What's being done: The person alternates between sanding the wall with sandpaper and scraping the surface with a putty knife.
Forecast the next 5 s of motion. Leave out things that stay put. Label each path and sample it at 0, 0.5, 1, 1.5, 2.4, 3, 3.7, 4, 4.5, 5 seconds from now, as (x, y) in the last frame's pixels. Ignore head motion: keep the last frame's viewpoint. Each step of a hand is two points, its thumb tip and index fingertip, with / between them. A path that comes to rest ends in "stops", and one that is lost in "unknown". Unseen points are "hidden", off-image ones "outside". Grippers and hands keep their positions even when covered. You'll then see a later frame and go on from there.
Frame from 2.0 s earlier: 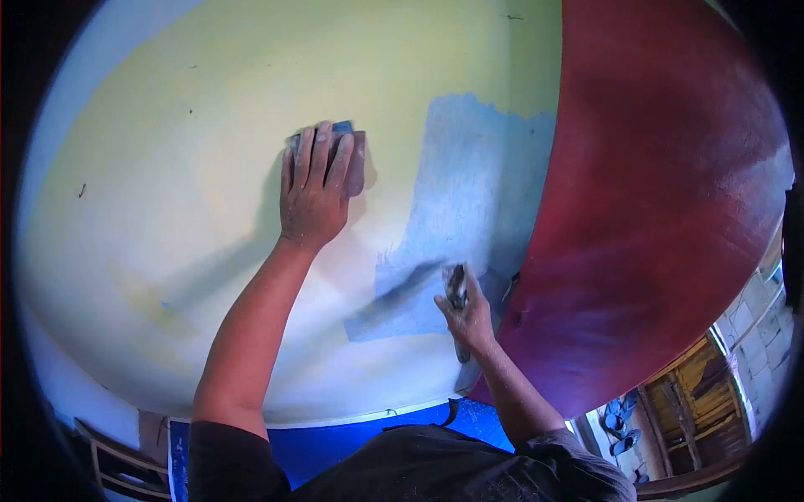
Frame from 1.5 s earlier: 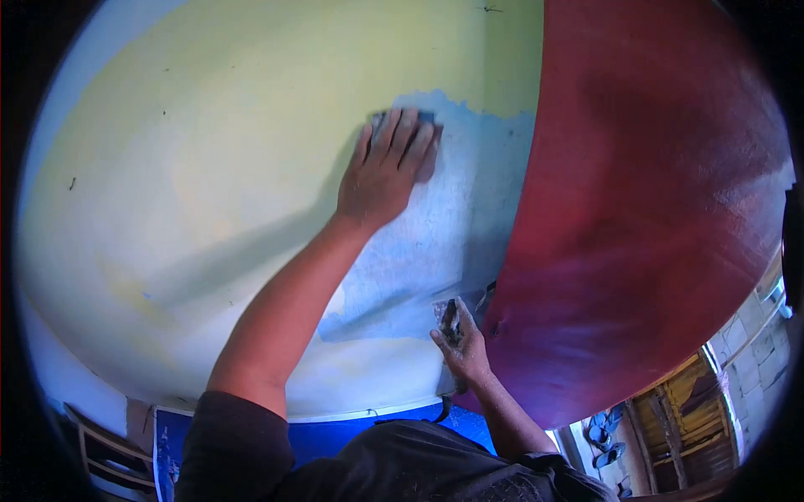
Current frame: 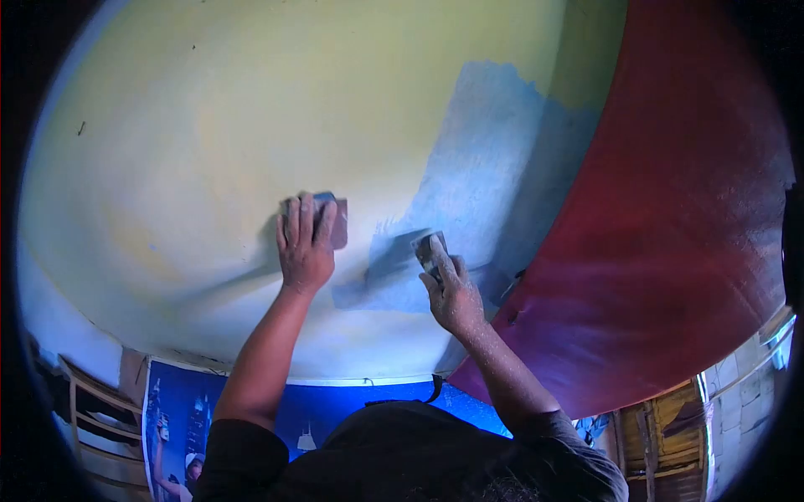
brown sandpaper with blue backing pad: (320, 220) (307, 185) (308, 185) (309, 185) (311, 181) stops
metal putty knife: (435, 264) (408, 253) (394, 257) (396, 259) (395, 258) (391, 252) (385, 259) (387, 262) (388, 252) (389, 262)
left hand: (325, 234)/(334, 203) (310, 203)/(318, 168) (312, 204)/(319, 168) (311, 204)/(319, 168) (313, 200)/(321, 165) (313, 202)/(322, 167) (312, 203)/(321, 167) (314, 201)/(322, 165) stops
right hand: (427, 279)/(438, 238) (397, 264)/(408, 231) (382, 263)/(393, 230) (383, 263)/(393, 233) (381, 258)/(391, 232) (378, 250)/(390, 226) (375, 252)/(387, 229) (374, 257)/(388, 236) (375, 250)/(388, 227) (377, 255)/(391, 234)

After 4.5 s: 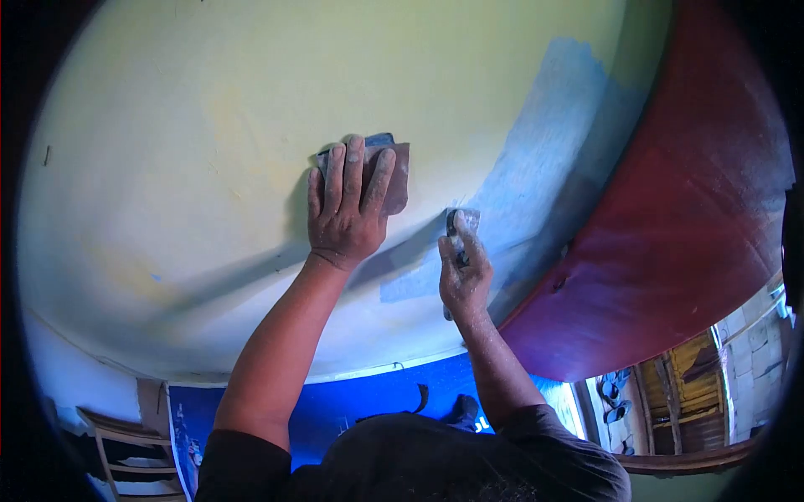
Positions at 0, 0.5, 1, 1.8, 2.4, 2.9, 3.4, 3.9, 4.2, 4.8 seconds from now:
metal putty knife: (460, 246) (459, 256) (460, 253) (456, 253) (469, 245) (473, 244) (476, 240) (469, 287) (465, 285) (466, 247)
right hand: (445, 245)/(456, 219) (445, 250)/(457, 225) (445, 251)/(457, 224) (442, 249)/(453, 222) (455, 239)/(466, 215) (458, 240)/(469, 216) (458, 235)/(474, 209) (450, 280)/(480, 250) (475, 266)/(456, 260) (470, 233)/(463, 243)

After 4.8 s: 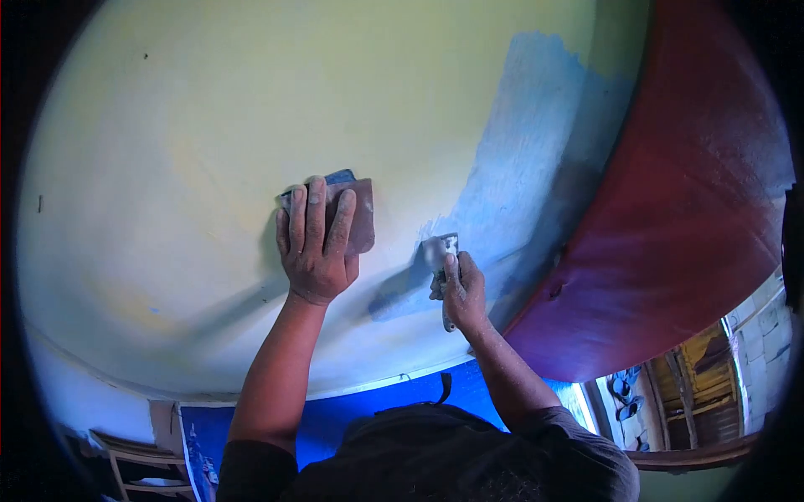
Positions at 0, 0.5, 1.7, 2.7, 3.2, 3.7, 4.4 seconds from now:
brown sandpaper with blue backing pad: (334, 213) (337, 211) (339, 231) stops
metal putty knife: (445, 269) (450, 268) (452, 255) (451, 248) (441, 264) stops
left hand: (345, 235)/(345, 192) (344, 236)/(350, 195) (343, 261)/(349, 217) stops
right hand: (447, 254)/(442, 264) (438, 272)/(447, 244) (436, 259)/(443, 228) (434, 251)/(445, 220) (426, 267)/(435, 237) stops

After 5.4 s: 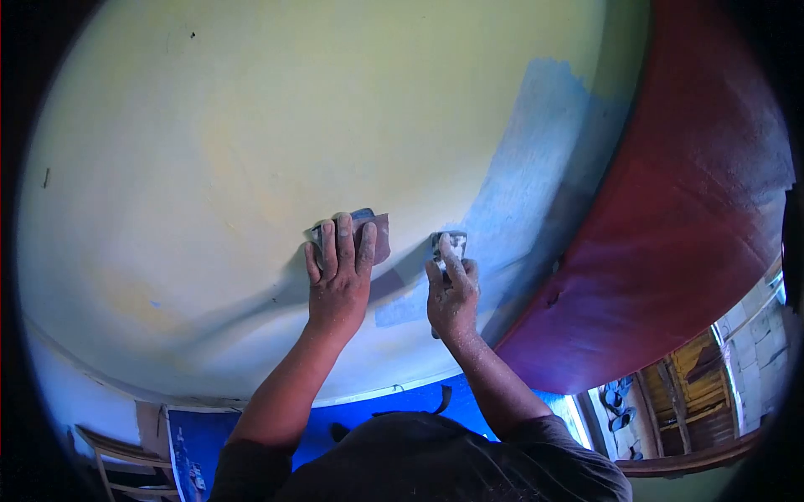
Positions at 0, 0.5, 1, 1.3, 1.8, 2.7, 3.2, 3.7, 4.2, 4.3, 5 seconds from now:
brown sandpaper with blue backing pad: (353, 238) (354, 238) (354, 238) (353, 240) (391, 172) (544, 125) (470, 152) (392, 280) (347, 275) (347, 274) (352, 270)
metal putty knife: (447, 266) (444, 275) (449, 300) (469, 327) (472, 333) (476, 342) (487, 351) (478, 335) (468, 268) (468, 264) (471, 259)
left hand: (355, 269)/(365, 228) (355, 268)/(365, 227) (367, 275)/(366, 230) (364, 267)/(368, 231) (384, 194)/(412, 160) (527, 135)/(566, 108) (474, 181)/(497, 153) (389, 295)/(408, 273) (357, 291)/(356, 263) (358, 291)/(358, 263) (363, 285)/(361, 258)
right hand: (431, 271)/(442, 243) (430, 276)/(440, 249) (435, 301)/(446, 271) (455, 328)/(467, 300) (458, 334)/(470, 307) (460, 346)/(472, 318) (474, 355)/(488, 330) (460, 339)/(480, 306) (451, 269)/(467, 239) (452, 266)/(467, 235) (456, 258)/(469, 229)

